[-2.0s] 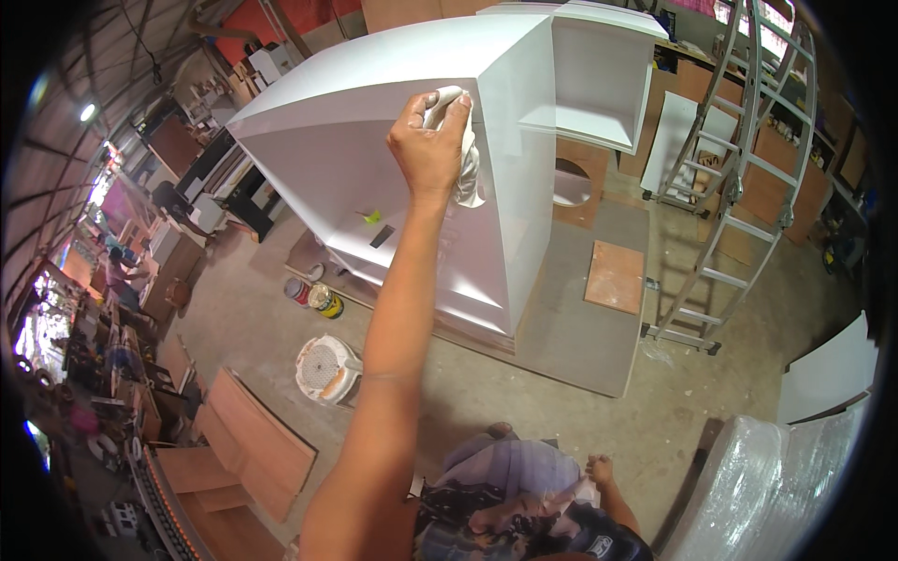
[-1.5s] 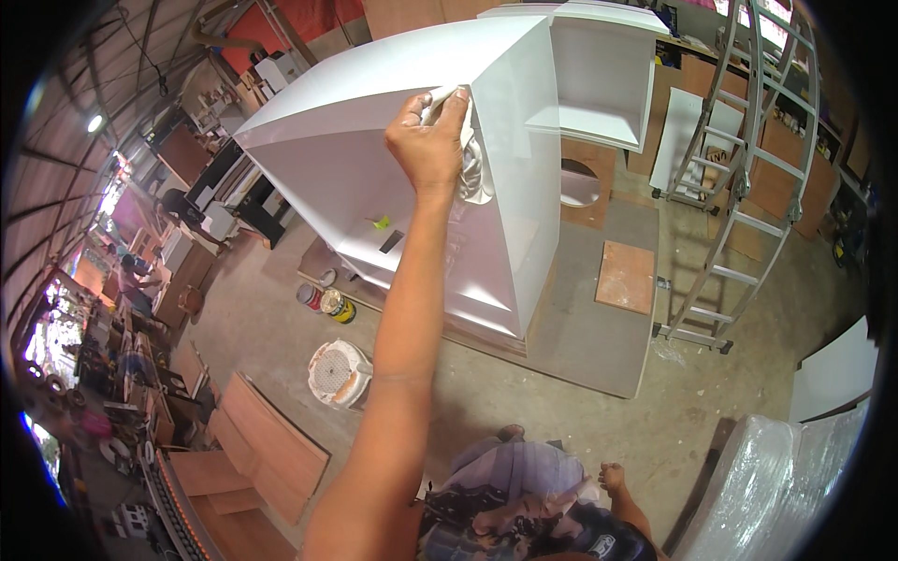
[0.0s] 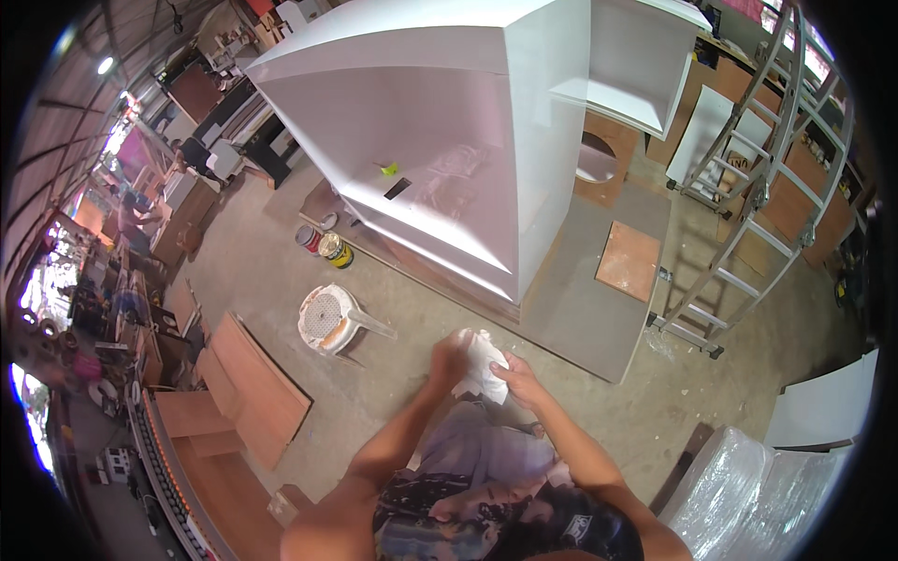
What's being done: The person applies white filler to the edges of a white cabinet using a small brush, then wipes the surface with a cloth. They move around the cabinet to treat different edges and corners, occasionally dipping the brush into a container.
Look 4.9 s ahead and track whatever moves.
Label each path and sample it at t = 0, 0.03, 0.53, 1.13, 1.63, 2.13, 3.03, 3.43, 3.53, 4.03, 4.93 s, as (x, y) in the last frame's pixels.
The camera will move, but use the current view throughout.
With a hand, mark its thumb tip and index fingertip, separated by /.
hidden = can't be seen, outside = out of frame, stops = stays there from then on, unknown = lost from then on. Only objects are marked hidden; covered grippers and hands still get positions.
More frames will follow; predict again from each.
white wiping cloth: (483, 366) (477, 364) (388, 349) (365, 410) (419, 361) (431, 430) (426, 418) (435, 433) (439, 429) (454, 420) (450, 423)
white wiping cloth: (441, 195) (441, 195) (441, 195) (432, 235) (608, 138) (565, 42) (552, 31) (571, 18) (582, 18) (592, 13) (588, 21)
left hand: (472, 334)/(474, 339) (464, 332)/(467, 341) (373, 337)/(376, 339) (363, 379)/(361, 385) (415, 341)/(411, 346) (429, 410)/(419, 417) (427, 410)/(422, 415) (433, 416)/(429, 421) (437, 412)/(431, 418) (450, 402)/(443, 412) (445, 407)/(438, 415)
right hand: (495, 363)/(487, 359) (487, 359)/(481, 356) (450, 224)/(461, 223) (448, 247)/(449, 244) (617, 150)/(606, 146) (544, 64)/(549, 40) (546, 51)/(554, 20) (569, 18)/(575, 6) (577, 10)/(583, 1) stops

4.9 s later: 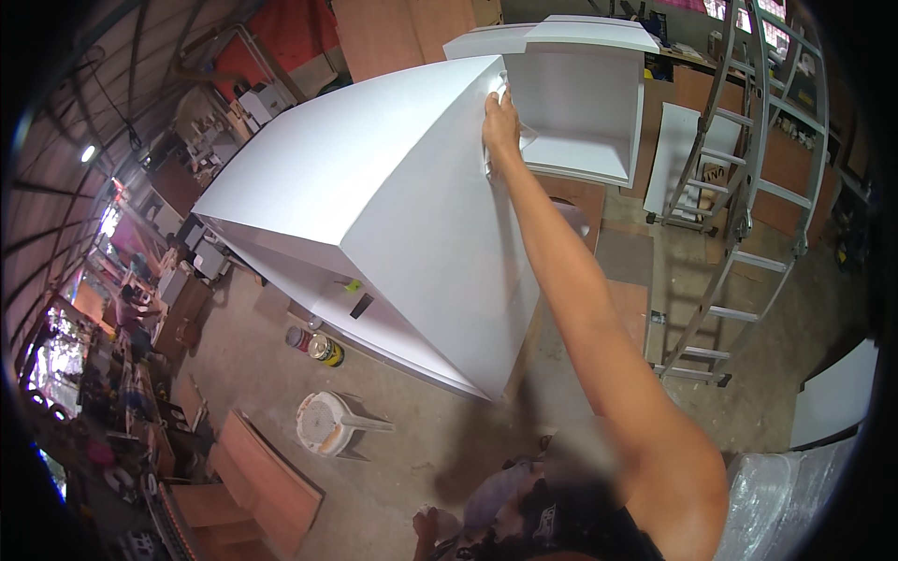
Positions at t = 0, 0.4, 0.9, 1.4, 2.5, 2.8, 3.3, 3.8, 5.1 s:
white wiping cloth: (443, 522) (432, 506) (427, 519) (425, 523) hidden hidden (441, 518) (436, 522) hidden
white wiping cloth: (498, 112) (490, 134) (427, 206) (402, 244) (490, 96) (493, 101) (473, 147) (491, 137) (503, 95)
right hand: (481, 103)/(496, 87) (469, 124)/(483, 105) (405, 240)/(403, 200) (390, 272)/(368, 250) (482, 101)/(484, 81) (487, 95)/(489, 78) (455, 163)/(466, 125) (465, 161)/(477, 132) (492, 90)/(498, 74)

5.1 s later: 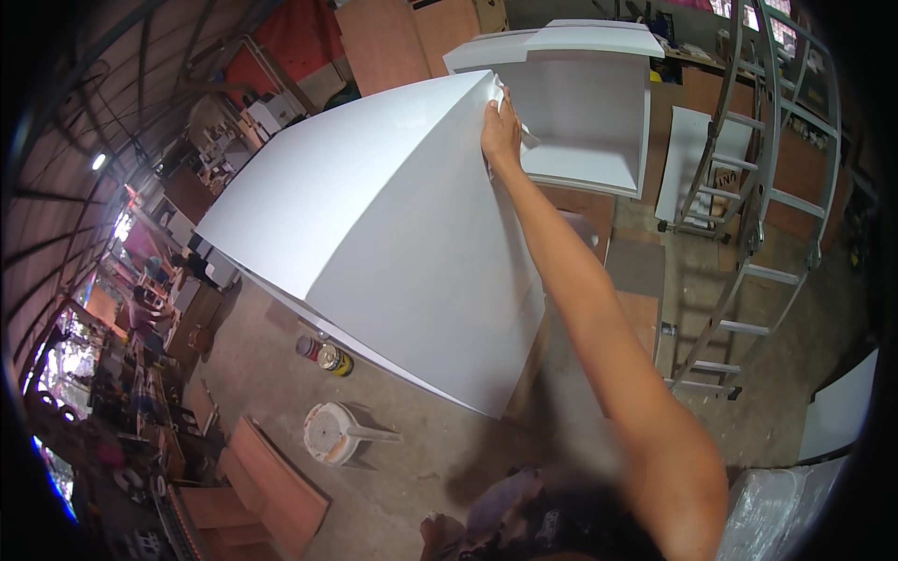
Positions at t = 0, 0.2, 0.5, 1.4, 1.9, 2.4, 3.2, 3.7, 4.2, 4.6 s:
white wiping cloth: hidden hidden hidden (424, 528) (427, 532) (429, 533) (444, 529) (454, 526) (429, 518) (379, 500)
white wiping cloth: (501, 109) (498, 114) (487, 133) (417, 251) (427, 304) (404, 270) (485, 128) (500, 127) (504, 308) (479, 465)
left hand: (444, 514)/(441, 518) (443, 514)/(437, 518) (441, 517)/(435, 522) (423, 523)/(419, 526) (425, 525)/(422, 528) (428, 526)/(425, 530) (445, 516)/(441, 521) (450, 513)/(442, 519) (426, 508)/(421, 511) (366, 493)/(369, 490)
right hand: (488, 105)/(495, 87) (483, 107)/(489, 88) (470, 128)/(478, 105) (375, 291)/(376, 241) (401, 337)/(372, 315) (380, 319)/(353, 292) (467, 143)/(465, 111) (486, 127)/(487, 102) (506, 305)/(509, 297) (484, 452)/(468, 454)

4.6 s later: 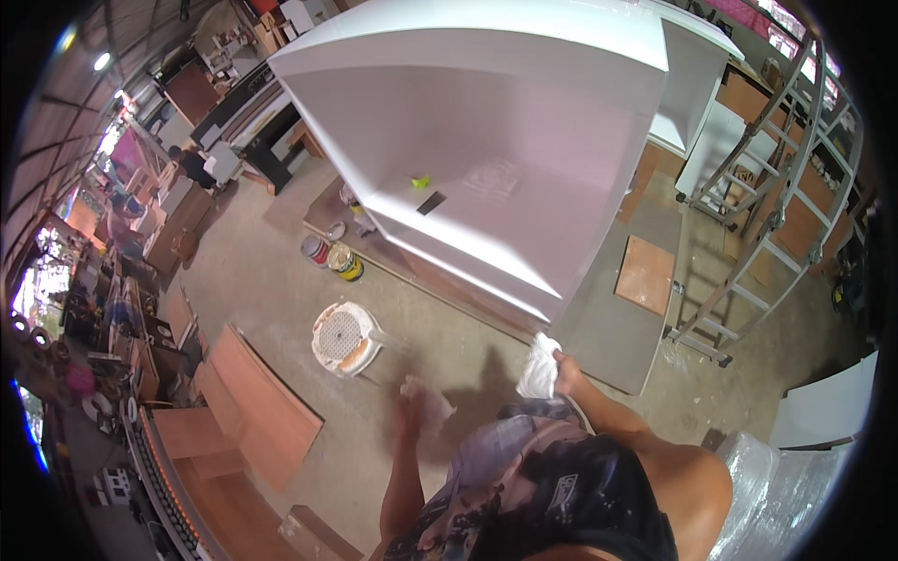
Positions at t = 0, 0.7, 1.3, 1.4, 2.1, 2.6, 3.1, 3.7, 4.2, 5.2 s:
white wiping cloth: (429, 404) (417, 348) (475, 195) (496, 175) (499, 167) stops
white wiping cloth: (539, 366) (408, 321) (476, 188) (498, 168) stops
dark flat scraper: (431, 202) (431, 202) (431, 202) (431, 202) (434, 209) (442, 212) (456, 208) (435, 244) (346, 272) (243, 391)
small green cup with brush: (421, 181) (421, 181) (421, 181) (421, 181) (420, 182) (416, 178) (384, 186) (401, 172) stops
left hand: (421, 394)/(420, 391) (413, 336)/(399, 306) (373, 282)/(378, 278) (368, 287)/(373, 286) (426, 194)/(417, 172) (426, 188)/(415, 168) (398, 194)/(380, 177) (416, 179)/(394, 167) (335, 272)/(339, 273) (245, 390)/(247, 383)
right hand: (552, 350)/(534, 352) (396, 304)/(400, 320) (474, 167)/(474, 176) (503, 155)/(506, 166) (448, 208)/(435, 203) (452, 218)/(449, 206) (452, 209)/(455, 208) (440, 238)/(435, 245) (347, 245)/(343, 282) (364, 324)/(373, 324)

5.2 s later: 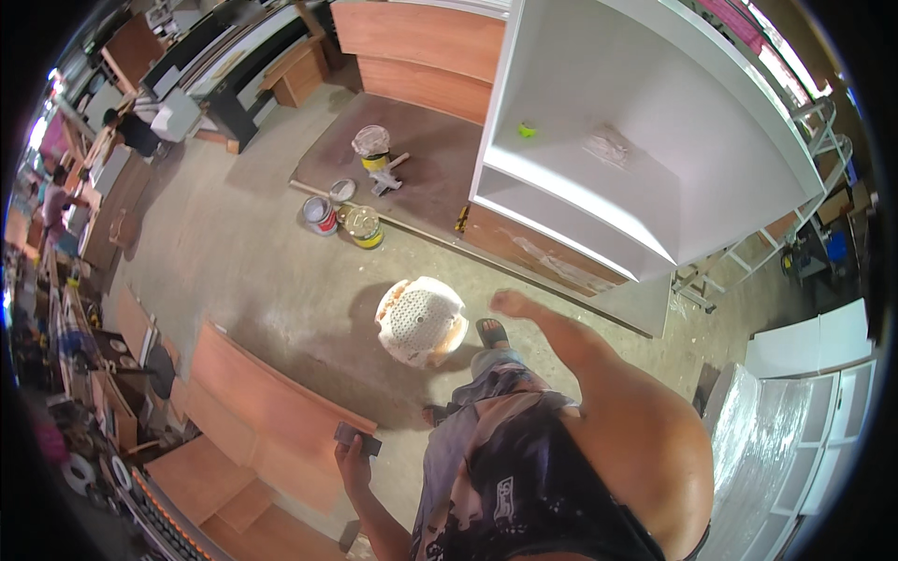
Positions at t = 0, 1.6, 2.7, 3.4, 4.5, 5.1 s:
white wiping cloth: (606, 146) (608, 147) (383, 283) (413, 321) (408, 320) (416, 319)
white wiping cloth: (608, 143) (605, 143) (381, 278) (408, 316) (403, 318) (414, 315)
dark flat scraper: (358, 440) (495, 208) (363, 320) (392, 334) (395, 336) (392, 324)
left hand: (361, 438)/(357, 426) (492, 219)/(485, 207) (369, 329)/(363, 318) (401, 331)/(395, 320) (412, 338)/(399, 322) (402, 329)/(396, 321)
right hand: (492, 308)/(495, 306) (632, 144)/(610, 135) (386, 238)/(359, 262) (400, 303)/(390, 302) (391, 311)/(386, 309) (405, 312)/(392, 303)

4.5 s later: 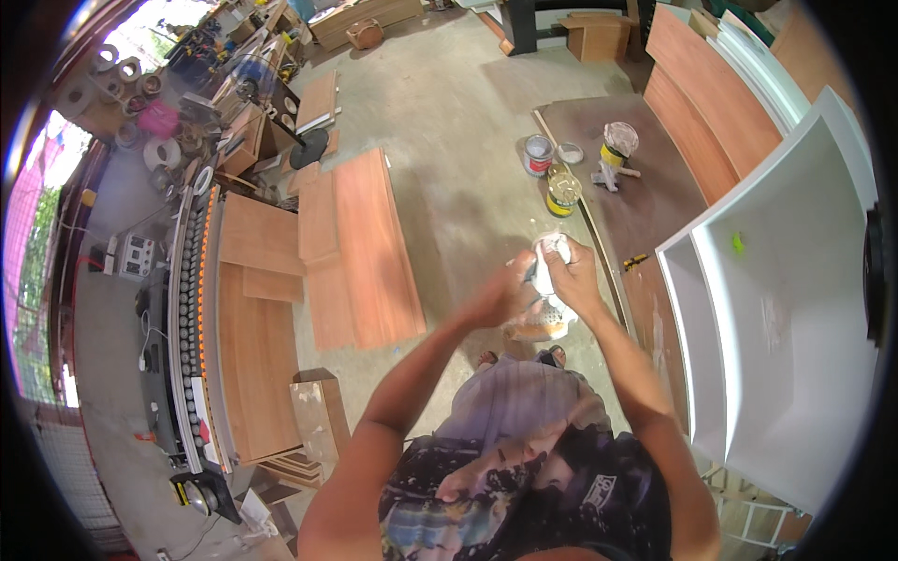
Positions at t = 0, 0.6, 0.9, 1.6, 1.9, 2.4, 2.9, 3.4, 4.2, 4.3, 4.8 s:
white wiping cloth: (551, 269) (556, 275) (570, 295) (575, 270) (562, 292) (565, 258) (623, 236) (629, 191) (596, 138) (597, 142) (594, 163)
white wiping cloth: (551, 264) (558, 270) (571, 291) (578, 265) (562, 289) (570, 255) (626, 232) (630, 188) (597, 138) (598, 142) (594, 164)
dark flat scraper: (530, 272) (536, 261) (543, 284) (556, 255) (532, 302) (561, 272) (585, 246) (587, 194) (586, 143) (585, 138) (596, 122)
left hand: (538, 287)/(541, 268) (539, 274)/(540, 265) (531, 290)/(530, 288) (553, 279)/(557, 263) (524, 309)/(532, 301) (557, 293)/(557, 282) (583, 250)/(586, 247) (626, 203)/(624, 199) (587, 140)/(584, 146) (579, 134)/(576, 139) (595, 117)/(597, 120)
right hand: (544, 254)/(542, 250) (554, 264)/(551, 250) (579, 296)/(577, 281) (575, 248)/(565, 250) (557, 301)/(556, 287) (596, 235)/(576, 239) (638, 214)/(621, 221) (631, 172)/(624, 184) (591, 133)/(600, 147) (595, 137)/(604, 151) (603, 148)/(607, 152)

